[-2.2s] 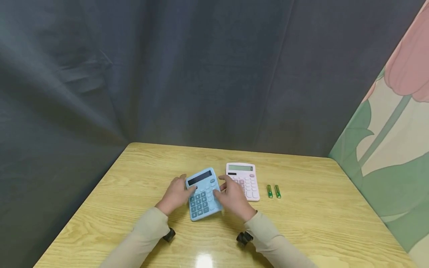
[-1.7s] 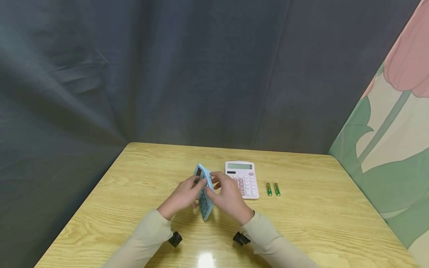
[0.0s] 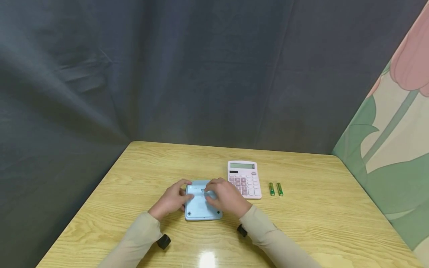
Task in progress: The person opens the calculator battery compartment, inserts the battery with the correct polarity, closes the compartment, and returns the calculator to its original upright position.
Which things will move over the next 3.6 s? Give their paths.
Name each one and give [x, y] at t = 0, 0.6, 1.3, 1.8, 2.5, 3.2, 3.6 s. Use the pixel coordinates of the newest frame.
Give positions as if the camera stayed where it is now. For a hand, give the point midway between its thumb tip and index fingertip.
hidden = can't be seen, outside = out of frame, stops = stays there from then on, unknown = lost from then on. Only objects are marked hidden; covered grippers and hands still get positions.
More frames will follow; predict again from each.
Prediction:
blue battery cover: [202, 187] [202, 187] [201, 189] [201, 188] [206, 189] [225, 198] [230, 205]
right hand: [210, 195] [209, 193] [209, 193] [211, 193] [212, 189] [237, 203] [241, 210]

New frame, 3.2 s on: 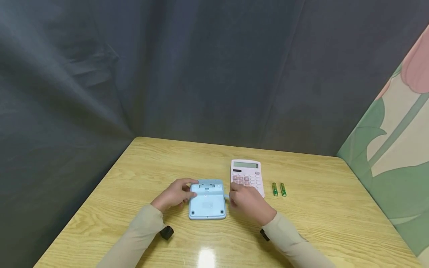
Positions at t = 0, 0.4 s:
blue battery cover: [228, 197] [233, 204]
right hand: [239, 202] [244, 209]

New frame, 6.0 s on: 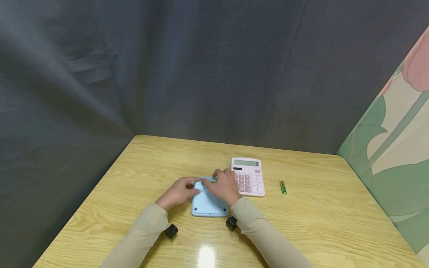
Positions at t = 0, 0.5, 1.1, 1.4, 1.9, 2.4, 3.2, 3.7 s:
right hand: [213, 180] [212, 182] [213, 184] [215, 183] [217, 183] [227, 187] [243, 209] [243, 203]

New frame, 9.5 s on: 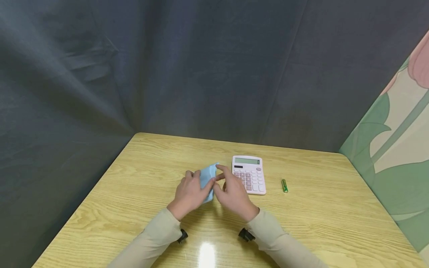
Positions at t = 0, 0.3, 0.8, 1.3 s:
left hand: [211, 176] [209, 175] [205, 170] [199, 171]
right hand: [220, 174] [215, 176] [207, 183] [203, 190]

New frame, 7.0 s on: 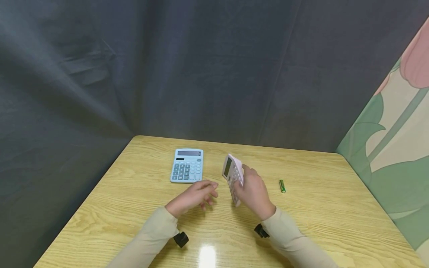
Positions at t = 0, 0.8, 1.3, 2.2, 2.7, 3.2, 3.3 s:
pink calculator: [234, 178] [219, 182] [220, 189] [222, 203] stops
pink battery cover: hidden hidden [222, 177] [218, 188] stops
right hand: [245, 173] [224, 182] [217, 195] [227, 192] stops

